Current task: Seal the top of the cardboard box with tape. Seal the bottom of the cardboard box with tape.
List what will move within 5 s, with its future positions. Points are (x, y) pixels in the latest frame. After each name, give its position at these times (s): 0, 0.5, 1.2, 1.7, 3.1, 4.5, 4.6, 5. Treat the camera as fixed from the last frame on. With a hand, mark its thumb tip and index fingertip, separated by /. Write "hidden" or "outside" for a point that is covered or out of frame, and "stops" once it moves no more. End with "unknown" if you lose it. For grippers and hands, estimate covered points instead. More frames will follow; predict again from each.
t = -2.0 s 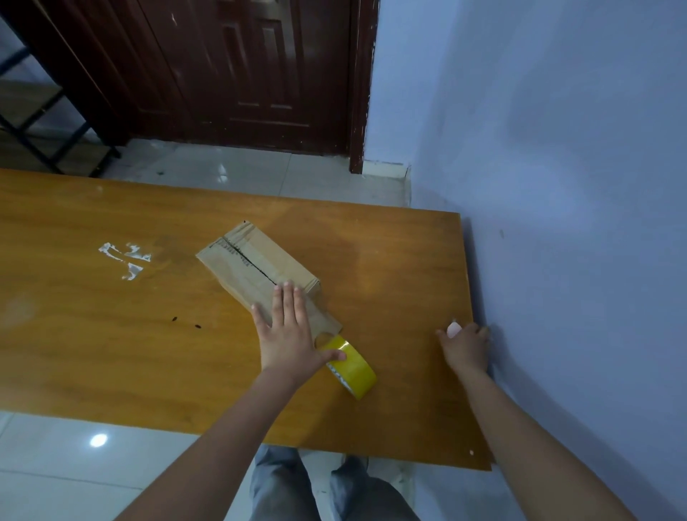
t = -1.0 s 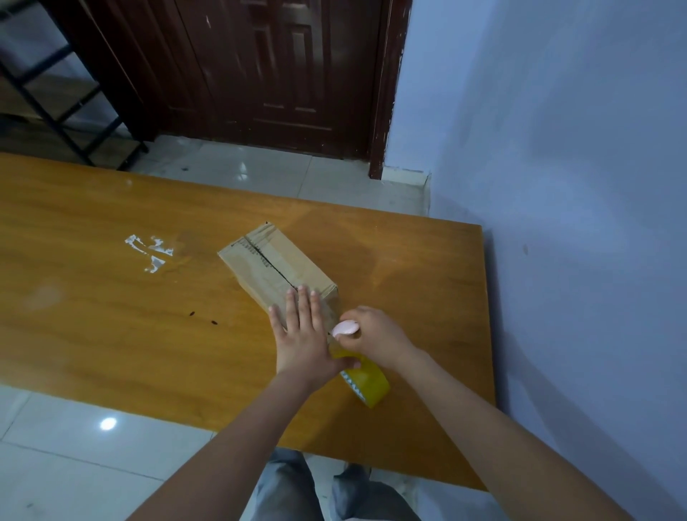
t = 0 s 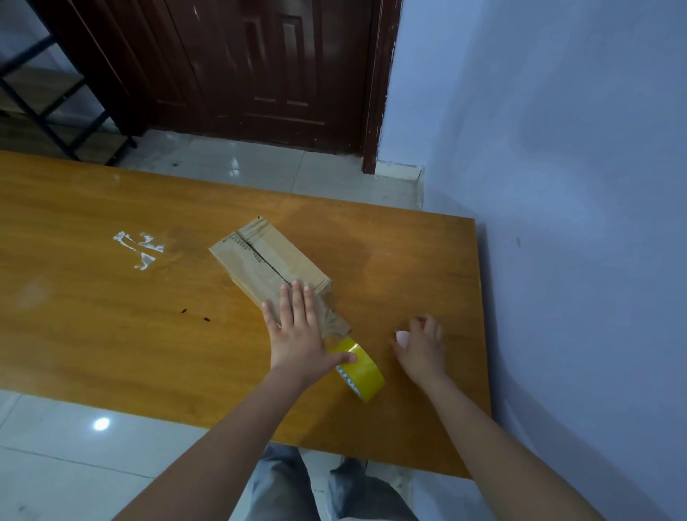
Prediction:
brown cardboard box: (273, 271) (273, 271) (273, 271) (273, 271) (273, 297) (287, 318) stops
yellow tape roll: (359, 370) (357, 376) (352, 375) (352, 373) (372, 343) (323, 247) (321, 250) (346, 284)
left hand: (360, 349)/(299, 282) (347, 340)/(305, 282) (309, 320)/(297, 303) (311, 314)/(295, 301) (321, 329)/(327, 276) (328, 210)/(324, 215) (327, 220)/(324, 224) (340, 234)/(327, 245)
right hand: (393, 337)/(408, 322) (329, 333)/(334, 340) (334, 337)/(335, 338) (334, 335)/(335, 336) (365, 295)/(364, 305) (326, 214)/(332, 216) (326, 220)/(334, 223) (338, 238)/(356, 260)

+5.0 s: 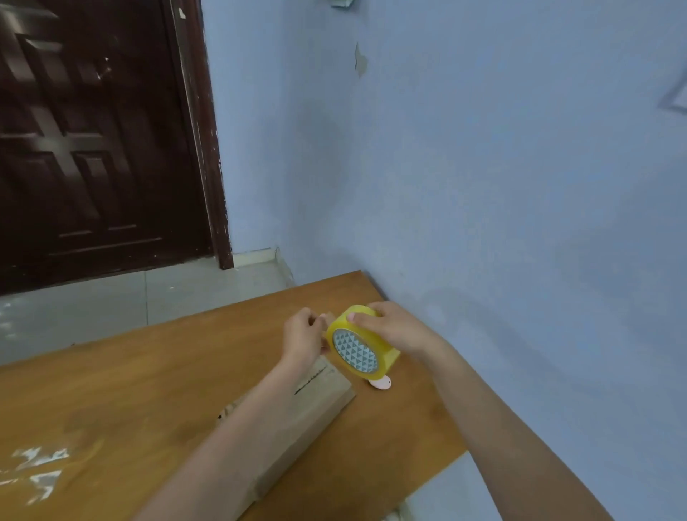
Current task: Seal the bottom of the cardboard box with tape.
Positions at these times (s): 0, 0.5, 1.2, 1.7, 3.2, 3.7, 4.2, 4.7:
yellow tape roll: (362, 344) (362, 344) (363, 369) (363, 381) (372, 393) (374, 406) stops
left hand: (318, 316)/(317, 328) (322, 330)/(327, 336) (305, 332)/(304, 347) (311, 345)/(308, 360) (306, 337)/(302, 353) stops
right hand: (345, 314)/(353, 326) (334, 311)/(357, 312) (356, 353)/(362, 362) (348, 350)/(368, 368) (366, 363)/(387, 381) (366, 369)/(370, 375) (369, 371)/(371, 380) (366, 374)/(370, 385)

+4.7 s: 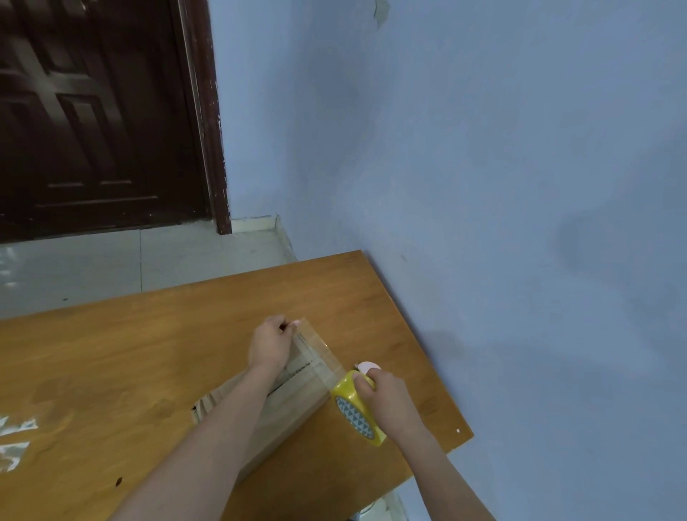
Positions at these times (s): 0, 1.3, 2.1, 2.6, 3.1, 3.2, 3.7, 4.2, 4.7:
brown cardboard box: (269, 403) (269, 403) (269, 403) (269, 403) (224, 394) (223, 399) stops
yellow tape roll: (359, 409) (355, 410) (355, 410) (350, 413) (311, 423) stops
left hand: (294, 319)/(287, 337) (296, 328)/(285, 340) (293, 336)/(287, 347) (278, 313)/(275, 310) (285, 374)/(281, 349) (291, 379)/(282, 351) stops
right hand: (355, 370)/(358, 381) (353, 373)/(355, 381) (352, 373)/(357, 372) (349, 380)/(361, 400) (312, 408)/(311, 414) (310, 417)/(306, 415) (309, 398)/(307, 406) (308, 395)/(307, 408) (308, 392)/(316, 395)

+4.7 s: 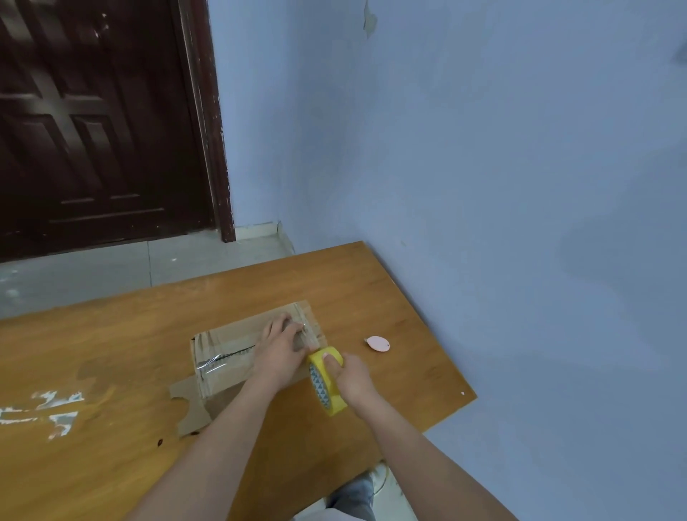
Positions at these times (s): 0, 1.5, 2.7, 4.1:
yellow tape roll: (327, 381) (336, 427) (335, 405) (338, 402)
left hand: (310, 342)/(301, 322) (311, 342)/(301, 324) (297, 332)/(290, 309) (333, 379)/(298, 324)
right hand: (326, 351)/(332, 358) (328, 391)/(339, 413) (331, 380)/(334, 394) (376, 352)/(373, 354)

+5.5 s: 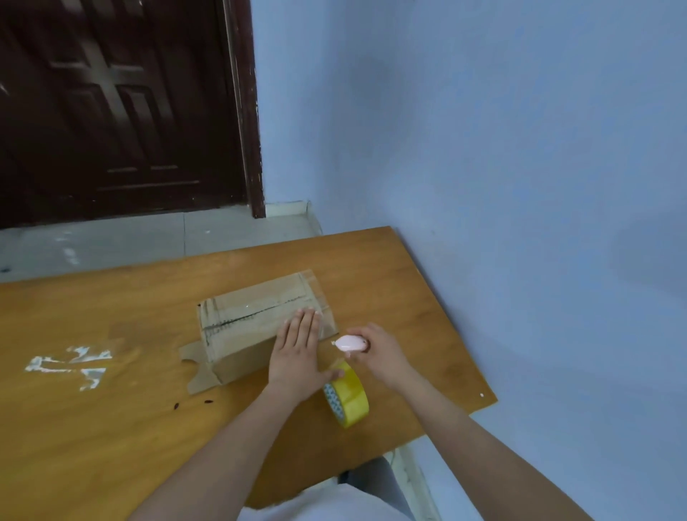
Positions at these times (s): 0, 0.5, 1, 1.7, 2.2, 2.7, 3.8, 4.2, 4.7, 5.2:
yellow tape roll: (346, 394) (344, 396) (344, 394) (345, 389) (344, 392) (338, 396) (341, 391) (357, 350) (391, 345) (404, 309)
small pink oval cutter: (351, 344) (345, 344) (348, 339) (372, 365) (387, 382) stops
left hand: (347, 364)/(313, 306) (345, 363)/(313, 307) (345, 361)/(313, 306) (347, 362)/(311, 305) (328, 331)/(312, 320) (306, 335)/(301, 321) (294, 328)/(306, 319) (332, 294)/(330, 284) (374, 295)/(378, 301) (366, 289)/(372, 292)
right hand: (346, 355)/(347, 333) (337, 349)/(339, 337) (342, 343)/(348, 332) (367, 363)/(377, 347) (333, 357)/(333, 360) (338, 362)/(338, 362) (338, 363)/(339, 361) (353, 320)/(353, 318) (383, 308)/(377, 301) (400, 301)/(398, 306)

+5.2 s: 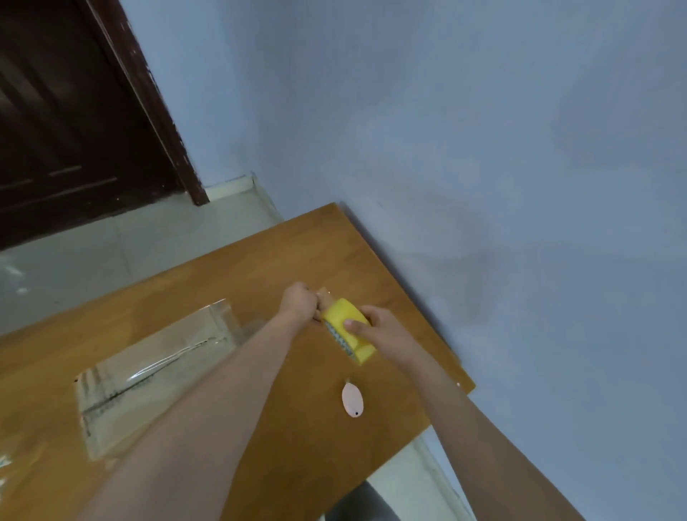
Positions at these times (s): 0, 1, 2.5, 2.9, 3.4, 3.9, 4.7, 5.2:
brown cardboard box: (159, 384) (159, 384) (171, 382) (155, 406) stops
yellow tape roll: (349, 331) (342, 307) (309, 338) stops
left hand: (310, 300)/(315, 304) (324, 301)/(313, 291) (193, 338)/(161, 322) (206, 358)/(180, 348) (205, 358)/(180, 354) (206, 358)/(180, 356) stops
right hand: (343, 322)/(343, 327) (327, 299)/(327, 309) (233, 341)/(237, 345) (216, 369)/(222, 378) (219, 368)/(227, 380) (221, 364)/(233, 384) (221, 343)/(210, 326) (221, 346)/(221, 336)

